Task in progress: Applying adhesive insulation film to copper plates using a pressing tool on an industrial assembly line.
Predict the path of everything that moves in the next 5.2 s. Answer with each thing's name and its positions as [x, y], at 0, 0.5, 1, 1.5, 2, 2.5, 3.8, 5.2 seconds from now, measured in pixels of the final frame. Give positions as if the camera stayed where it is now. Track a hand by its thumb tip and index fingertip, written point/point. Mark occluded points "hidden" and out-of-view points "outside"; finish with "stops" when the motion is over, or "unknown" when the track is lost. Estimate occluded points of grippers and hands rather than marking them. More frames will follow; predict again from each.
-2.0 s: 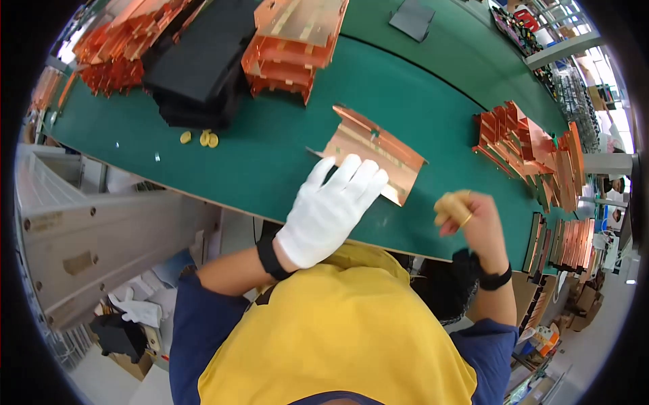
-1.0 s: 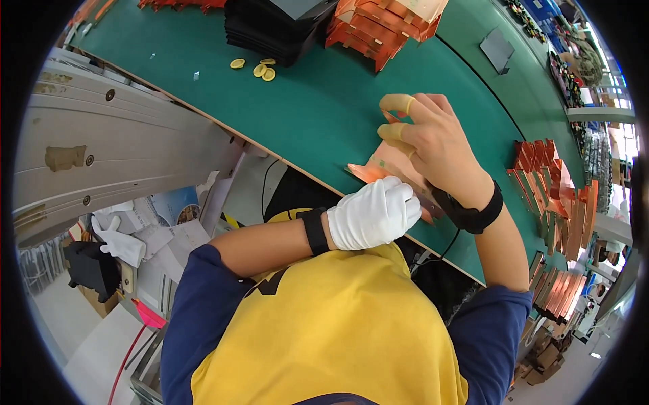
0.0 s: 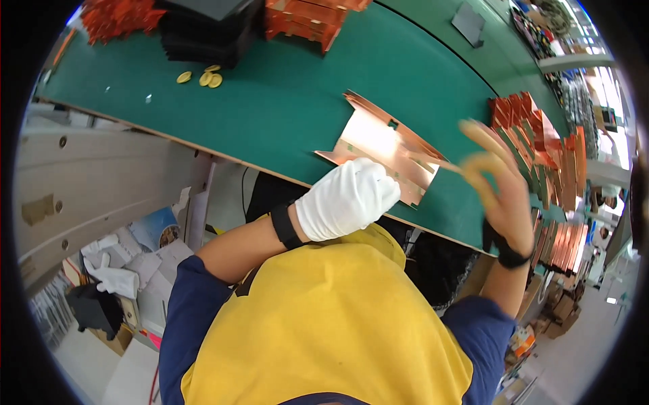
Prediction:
bent copper plate: [385, 150] [385, 149] [369, 154] [390, 150] [364, 130] [362, 137] [364, 161] [362, 159]
black insulation film sheet: [469, 23] [469, 23] [469, 23] [469, 23] [469, 23] [511, 36] [369, 150] [356, 158]
tan tape backing strip: [436, 161] [429, 187] hidden hidden hidden hidden hidden hidden
left hand: [377, 196]/[385, 191] [376, 194]/[388, 188] [379, 197]/[390, 188] [376, 195]/[379, 194] [349, 169]/[356, 168] [346, 177]/[364, 174] [341, 190]/[363, 180] [344, 195]/[354, 178]
right hand: [466, 179]/[469, 173] [433, 193]/[443, 194] [350, 155]/[350, 143] [485, 274]/[486, 275] [481, 56]/[481, 51] [491, 61]/[489, 64] [426, 174]/[433, 164] [420, 177]/[426, 170]

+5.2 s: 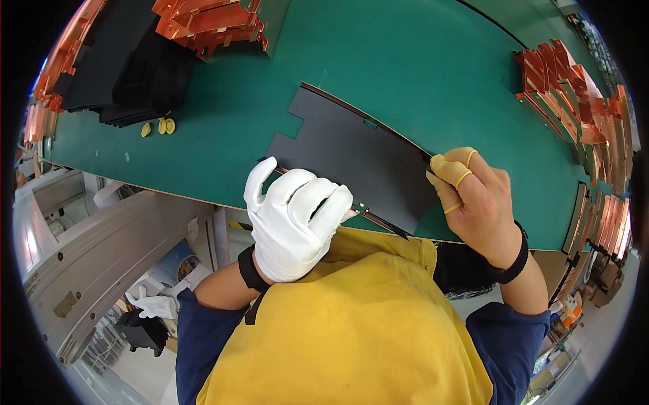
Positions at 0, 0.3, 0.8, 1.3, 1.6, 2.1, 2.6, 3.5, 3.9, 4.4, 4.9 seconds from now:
bent copper plate: [353, 167] [352, 166] [366, 173] [369, 170] [377, 194] [347, 178] [349, 175] [350, 174] [349, 174] [348, 172] [342, 174]
black insulation film sheet: [353, 159] [353, 159] [370, 170] [389, 188] [394, 175] [383, 146] [353, 161] [352, 162] [350, 162] [348, 162] [346, 166]
left hand: [341, 210]/[344, 196] [339, 212]/[343, 196] [333, 193]/[366, 105] [332, 199]/[358, 111] [340, 199]/[358, 132] [322, 235]/[332, 224] [325, 218]/[342, 191] [338, 210]/[341, 193] [338, 210]/[345, 191] [335, 212]/[344, 192] [322, 216]/[335, 196]
right hand: [432, 175]/[436, 168] [431, 174]/[437, 167] [435, 164]/[436, 154] [450, 175]/[457, 164] [479, 168]/[483, 154] [476, 155]/[482, 139] [438, 174]/[442, 151] [438, 179]/[435, 166] [436, 178]/[439, 169] [429, 179]/[428, 169] [425, 185]/[422, 174]

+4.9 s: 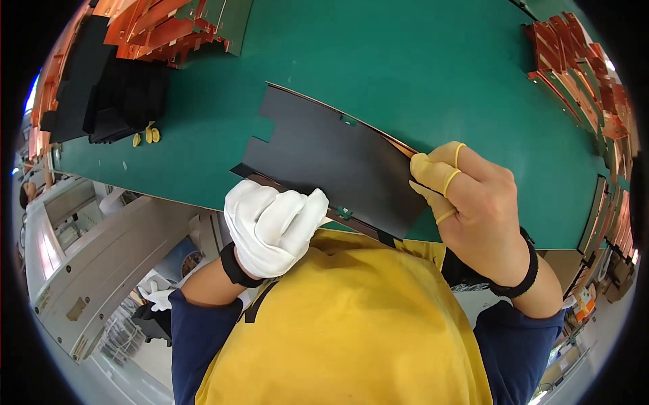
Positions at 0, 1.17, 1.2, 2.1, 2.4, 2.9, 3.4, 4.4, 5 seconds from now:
bent copper plate: [327, 170] [337, 165] [337, 164] [362, 153] [357, 150] [357, 154] [347, 145] [342, 153] [376, 143]
black insulation film sheet: [329, 162] [337, 160] [337, 160] [368, 160] [362, 154] [362, 159] [347, 145] [343, 153] [384, 147]
left hand: [312, 213]/[320, 194] [323, 211]/[313, 208] [323, 212]/[313, 207] [322, 140]/[316, 128] [313, 154]/[294, 138] [306, 154]/[286, 155] [308, 189]/[301, 173] [350, 220]/[317, 201] [379, 181]/[355, 132]
right hand: [421, 181]/[415, 169] [449, 166]/[441, 143] [448, 160]/[440, 138] [383, 110]/[392, 106] [442, 131]/[434, 115] [469, 149]/[467, 133] [385, 224]/[363, 182] [387, 121]/[386, 103] [413, 123]/[414, 108]

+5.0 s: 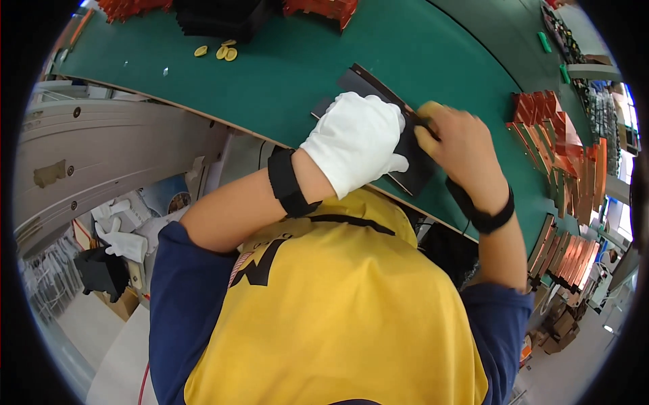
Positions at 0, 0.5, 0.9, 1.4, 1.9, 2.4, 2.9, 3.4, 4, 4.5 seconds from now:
bent copper plate: [401, 137] [404, 138] [393, 134] [391, 131] [386, 127] [381, 124] [391, 129] [498, 182] [446, 193] [461, 204]
black insulation film sheet: [406, 142] [408, 144] [399, 140] [400, 140] [391, 133] [383, 129] [391, 134] [518, 121] [492, 142] [517, 167]
left hand: [398, 163]/[394, 123] [394, 162]/[402, 122] [391, 156]/[405, 123] [385, 147]/[400, 116] [378, 132]/[377, 113] [331, 89]/[320, 82] [366, 99]/[366, 92] [464, 161]/[459, 133] [469, 182]/[480, 160] [501, 197]/[510, 155]
right hand: [429, 132]/[432, 122] [443, 189]/[433, 162] [421, 182]/[417, 155] [446, 186]/[442, 165] [424, 158]/[414, 135] [435, 165]/[456, 135] [432, 145]/[439, 121] [513, 199]/[467, 177] [509, 219]/[447, 180] [497, 298]/[474, 216]

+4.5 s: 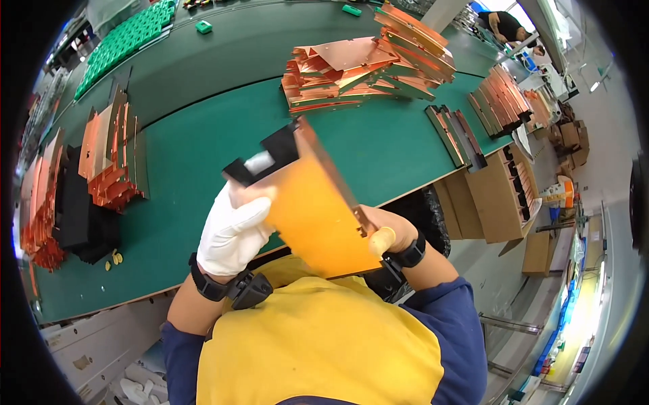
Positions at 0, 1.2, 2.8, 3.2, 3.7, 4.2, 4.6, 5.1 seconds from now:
bent copper plate: [312, 208] [467, 135] hidden [449, 128] stops
black insulation film sheet: [269, 157] [455, 117] hidden hidden hidden hidden hidden hidden
bent copper plate: [101, 140] [101, 140] [101, 140] [101, 140] [114, 130] [230, 183] [230, 210] [234, 216]
left hand: [258, 200]/[265, 154] [250, 145]/[252, 130] [219, 240]/[217, 222] [182, 240]/[177, 229] [184, 242]/[177, 231] [183, 247]/[171, 233] [259, 238]/[258, 229] [262, 239]/[260, 231]
right hand: [374, 250]/[308, 212] [461, 157]/[488, 133] outside [173, 61]/[187, 65] [138, 76]/[146, 90] [256, 134]/[281, 136] [216, 187]/[221, 173] [220, 201]/[212, 205]

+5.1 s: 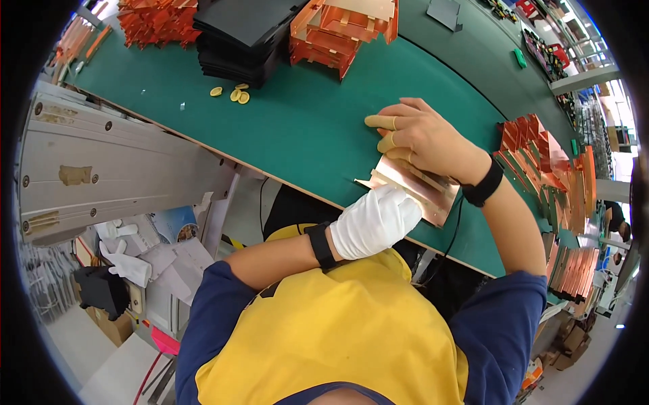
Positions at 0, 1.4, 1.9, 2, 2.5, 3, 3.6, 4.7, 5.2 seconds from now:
bent copper plate: [414, 184] [410, 191] [414, 181] [418, 183] [382, 145] [381, 152] [388, 161] [372, 187] [374, 176]
black insulation film sheet: [444, 12] [444, 12] [444, 12] [444, 12] [444, 12] [482, 42] [477, 132] [417, 146] [396, 154]
left hand: [404, 218]/[411, 211] [401, 220]/[412, 212] [390, 214]/[412, 210] [395, 214]/[410, 208] [355, 173]/[373, 167] [372, 183]/[374, 180] [368, 197]/[386, 190] [348, 198]/[370, 187] [353, 198]/[371, 184]
right hand: [399, 155]/[389, 150] [379, 173]/[384, 168] [503, 306]/[502, 301] [464, 306]/[466, 309] [487, 104]/[485, 105] [492, 59]/[493, 61] [511, 175]/[511, 173] [452, 184]/[452, 176] [439, 192]/[439, 182]

